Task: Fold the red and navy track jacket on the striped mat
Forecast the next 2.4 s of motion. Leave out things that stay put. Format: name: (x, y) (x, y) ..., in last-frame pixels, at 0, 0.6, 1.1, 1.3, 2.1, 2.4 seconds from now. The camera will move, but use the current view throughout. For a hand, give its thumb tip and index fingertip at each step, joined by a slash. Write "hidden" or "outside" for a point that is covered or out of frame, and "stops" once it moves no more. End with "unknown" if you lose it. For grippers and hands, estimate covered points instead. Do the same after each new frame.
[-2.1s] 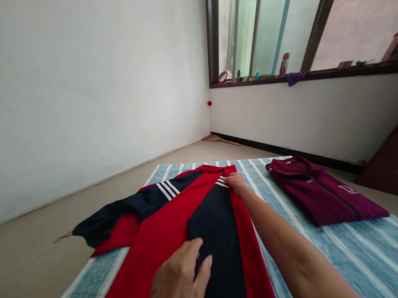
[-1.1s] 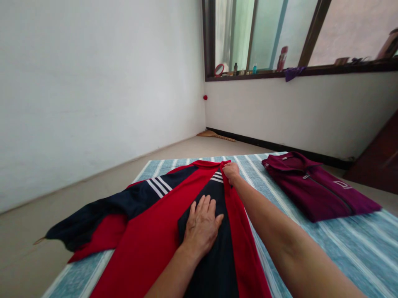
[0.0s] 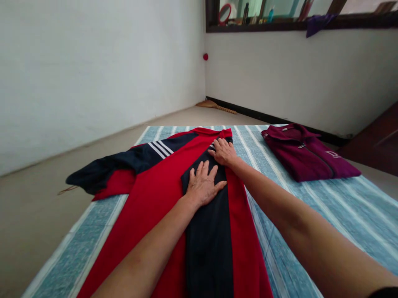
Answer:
red and navy track jacket: (183, 199) (183, 224) (177, 262) (176, 278) (170, 281) (174, 238)
left hand: (226, 183)/(217, 169) (224, 239)/(215, 207) outside outside outside outside/(219, 261)
right hand: (208, 152)/(213, 143) (203, 179)/(210, 165) (198, 239)/(199, 219) outside outside (220, 279)/(215, 239)

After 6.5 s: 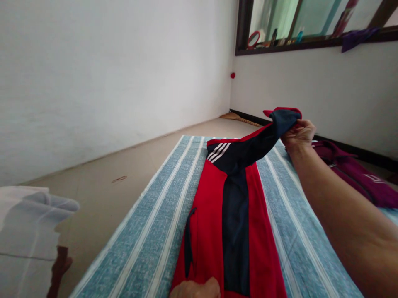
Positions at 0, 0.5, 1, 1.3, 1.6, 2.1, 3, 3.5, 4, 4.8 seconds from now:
red and navy track jacket: (229, 211) (232, 221) (234, 230) (230, 231) (231, 227) (228, 217) (233, 214) (234, 219) (232, 217) (228, 215)
right hand: (294, 122)/(302, 119) (306, 128)/(313, 124) (280, 166)/(284, 160) (231, 222)/(228, 210) (218, 210)/(224, 196) (227, 215)/(224, 209) (250, 275)/(241, 242) (260, 279)/(255, 260) (219, 213)/(223, 198) (212, 221)/(207, 224)

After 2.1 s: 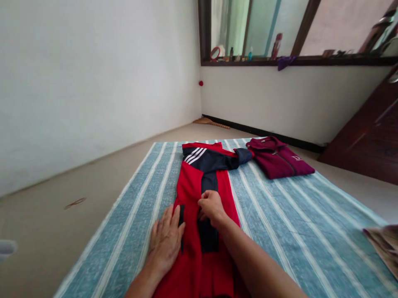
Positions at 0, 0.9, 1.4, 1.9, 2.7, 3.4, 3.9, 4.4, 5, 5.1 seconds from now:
left hand: (180, 223)/(178, 208) (182, 226)/(183, 209) (183, 231)/(184, 214) (184, 247)/(188, 228) (171, 222)/(179, 217) (169, 212)/(175, 209) (173, 212)/(178, 212) (176, 214)/(181, 209) (199, 229)/(190, 221) (186, 219)/(185, 215)
right hand: (201, 205)/(198, 201) (220, 243)/(212, 222) (225, 242)/(221, 229) (194, 206)/(197, 194) (186, 210)/(182, 214) (171, 224)/(167, 223) (172, 227)/(166, 234) (171, 217)/(168, 221) unknown

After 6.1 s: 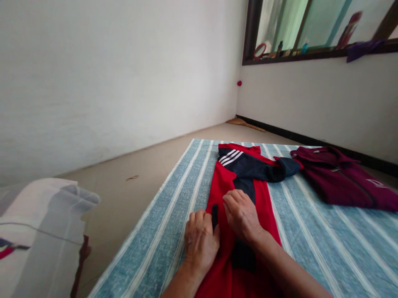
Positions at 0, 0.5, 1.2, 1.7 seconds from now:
left hand: (212, 225)/(212, 223) (207, 227)/(213, 230) (201, 214)/(206, 221) (201, 212)/(206, 218)
right hand: (226, 203)/(223, 204) (218, 227)/(221, 233) (212, 232)/(209, 228) (210, 232)/(212, 231)

